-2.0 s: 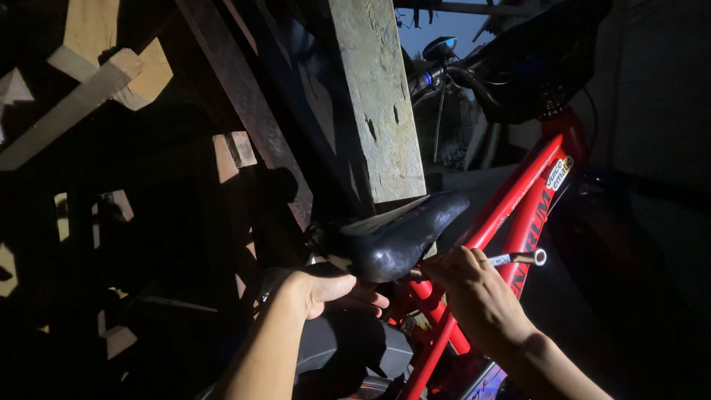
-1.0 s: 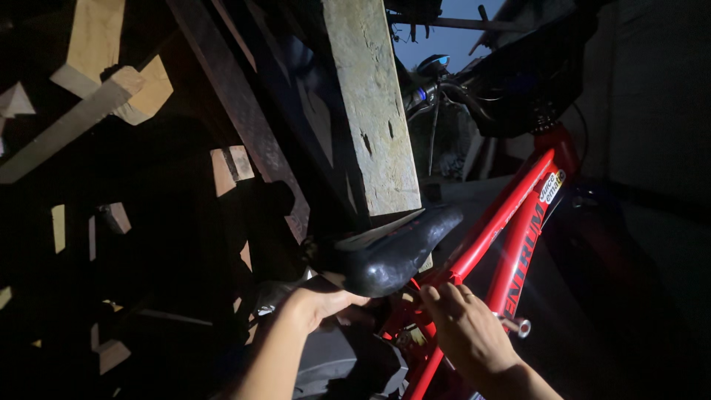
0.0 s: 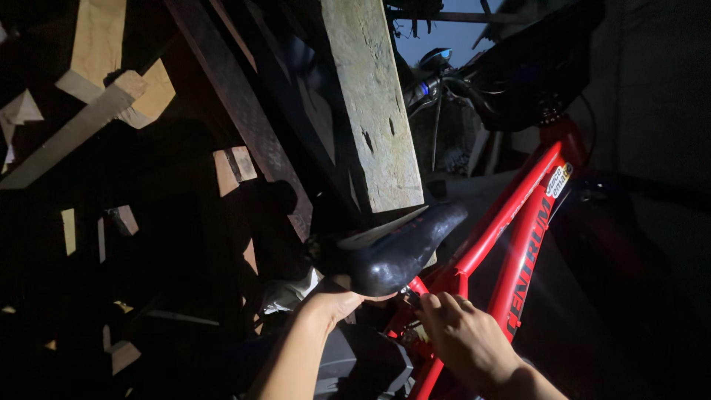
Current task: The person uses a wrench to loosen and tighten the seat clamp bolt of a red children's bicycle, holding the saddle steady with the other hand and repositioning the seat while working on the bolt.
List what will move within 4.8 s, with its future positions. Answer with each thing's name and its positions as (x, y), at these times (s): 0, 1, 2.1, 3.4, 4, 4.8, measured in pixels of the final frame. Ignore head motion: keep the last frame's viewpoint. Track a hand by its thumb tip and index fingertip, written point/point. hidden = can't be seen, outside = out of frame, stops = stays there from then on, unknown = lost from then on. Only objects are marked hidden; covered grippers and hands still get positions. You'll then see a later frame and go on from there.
silver double-ended socket wrench: (450, 328) (449, 325) (477, 280) (465, 267) (428, 321) (394, 351)
left hand: (397, 293)/(387, 276) (393, 293)/(381, 275) (374, 284)/(382, 293) (382, 290)/(382, 284) (380, 279)/(382, 279) (373, 272)/(378, 274)
right hand: (423, 320)/(425, 299) (420, 325)/(422, 305) (453, 321)/(423, 305) (434, 276)/(440, 272) (431, 335)/(436, 309) (383, 376)/(402, 342)

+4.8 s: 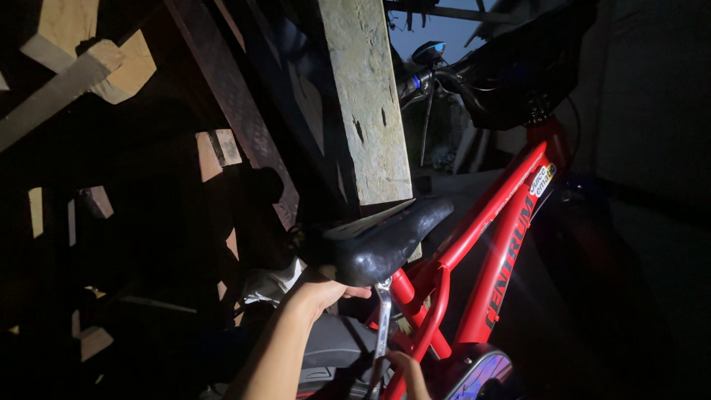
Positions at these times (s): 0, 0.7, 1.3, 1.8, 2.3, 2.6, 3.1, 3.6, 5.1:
silver double-ended socket wrench: (380, 347) (343, 352) (512, 301) (454, 272) (446, 259) (446, 259) (430, 321) (415, 336) (437, 295)
left hand: (361, 268)/(366, 270) (358, 267)/(370, 282) (373, 295)/(372, 286) (371, 298)/(366, 289) (368, 292)/(364, 284) (365, 271)/(371, 274) (362, 295)/(366, 285) (358, 276)/(365, 282) (357, 259)/(359, 262)
right hand: (368, 372)/(388, 339) (312, 376)/(316, 366) (474, 274)/(457, 262) (487, 279)/(443, 262) (453, 257)/(442, 248) (457, 256)/(452, 246) (444, 325)/(454, 327) (418, 351)/(420, 376) (456, 306)/(444, 283)

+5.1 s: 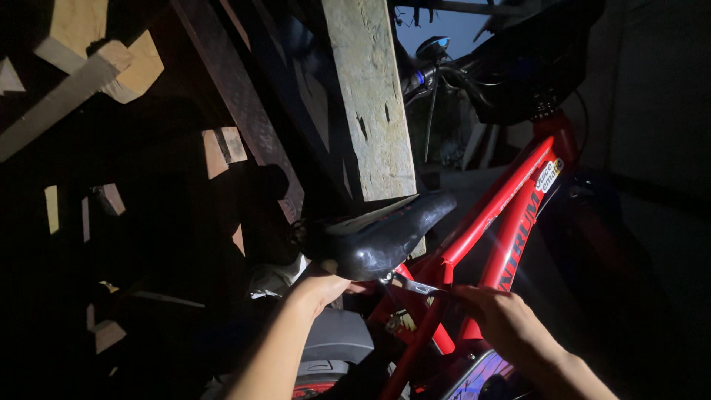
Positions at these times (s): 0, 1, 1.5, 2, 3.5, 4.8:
silver double-ended socket wrench: (442, 293) (404, 346) (368, 344) (354, 333) (455, 263) (428, 315)
left hand: (364, 257)/(365, 260) (361, 291)/(375, 284) (374, 292)/(376, 286) (376, 295)/(368, 282) (365, 279)/(371, 288) (369, 281)/(366, 271)
right hand: (461, 305)/(449, 282) (399, 385)/(399, 377) (341, 367)/(342, 362) (372, 298)/(362, 298) (428, 276)/(423, 265) (433, 327)/(428, 301)

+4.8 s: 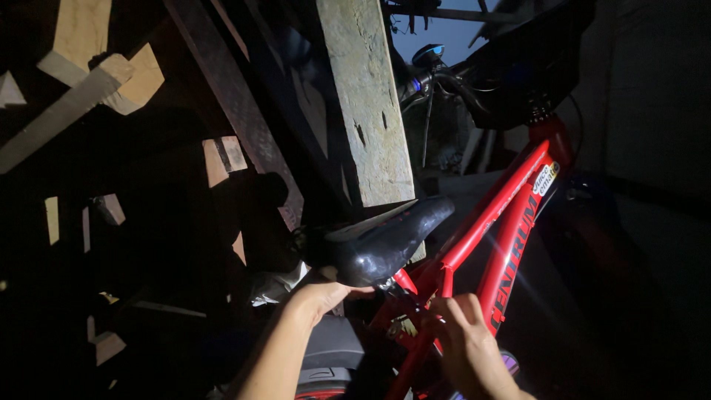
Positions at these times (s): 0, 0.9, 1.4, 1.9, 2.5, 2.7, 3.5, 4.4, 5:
silver double-ended socket wrench: (431, 317) (431, 317) (477, 311) (403, 319) (401, 320) (391, 308) (393, 311) (468, 303) (457, 292)
left hand: (371, 284)/(368, 274) (375, 283)/(377, 280) (367, 289)/(371, 283) (376, 291)/(383, 291) (371, 272)/(379, 286) (371, 273)/(377, 285) (371, 267)/(375, 271) (369, 278)/(358, 274) (366, 269)/(357, 261)
right hand: (437, 329)/(430, 303) (447, 337)/(440, 310) (479, 323)/(473, 288) (403, 295)/(392, 279) (396, 297)/(400, 272) (387, 287)/(396, 267) (386, 287)/(394, 269) (480, 312)/(463, 297) (458, 297)/(450, 285)

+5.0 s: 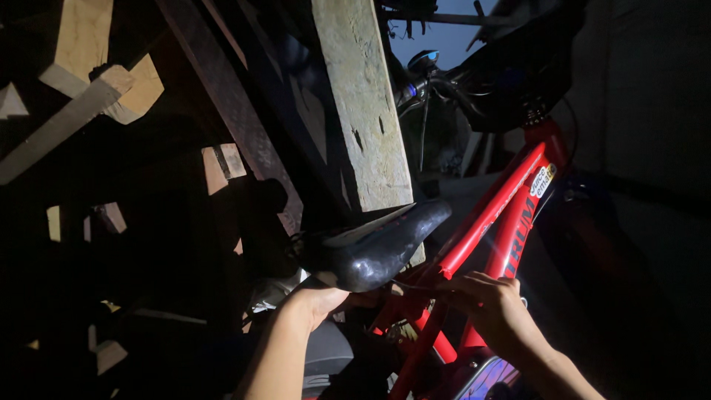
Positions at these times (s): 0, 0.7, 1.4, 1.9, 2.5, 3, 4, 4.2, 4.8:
silver double-ended socket wrench: (450, 293) (448, 283) (435, 308) (451, 275) (437, 305) (445, 309) (456, 269) (444, 293) (441, 321)
left hand: (362, 271)/(354, 264) (366, 272)/(377, 277) (359, 284)/(366, 295) (357, 281)/(360, 279) (357, 291)/(371, 304) (360, 272)/(372, 294) (368, 285)/(375, 289) (364, 301)/(375, 296) (364, 293)/(373, 293)
right hand: (451, 299)/(443, 287) (452, 287)/(446, 278) (438, 311)/(446, 326) (480, 282)/(459, 277) (459, 309)/(465, 306) (461, 322)/(457, 313) (480, 272)/(461, 270) (469, 294)/(467, 293) (449, 340)/(457, 338)

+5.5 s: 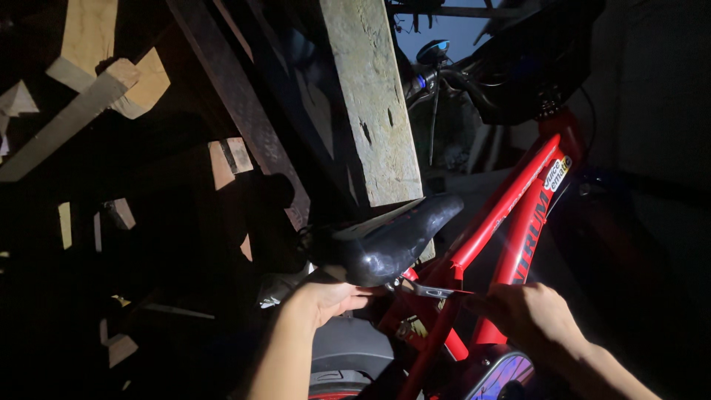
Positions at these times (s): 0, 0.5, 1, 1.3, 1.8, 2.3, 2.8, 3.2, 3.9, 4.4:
silver double-ended socket wrench: (458, 294) (467, 267) (448, 308) (428, 329) (433, 333) (452, 321) (461, 288) (464, 272) (460, 273) (463, 263)
left hand: (367, 276)/(379, 277) (369, 279)/(369, 292) (361, 279)/(370, 279) (366, 271)/(378, 274) (372, 285)/(373, 280) (367, 282)/(373, 276) (368, 277)/(374, 273) (369, 269)/(375, 267) (379, 261)/(366, 255) (386, 256)/(379, 248)
right hand: (475, 308)/(492, 309) (505, 267)/(475, 264) (483, 325)/(479, 324) (439, 347)/(450, 375) (438, 344)/(431, 346) (475, 344)/(473, 327) (473, 294)/(477, 291) (480, 282)/(472, 276) (468, 277)/(476, 274) (483, 270)/(489, 265)

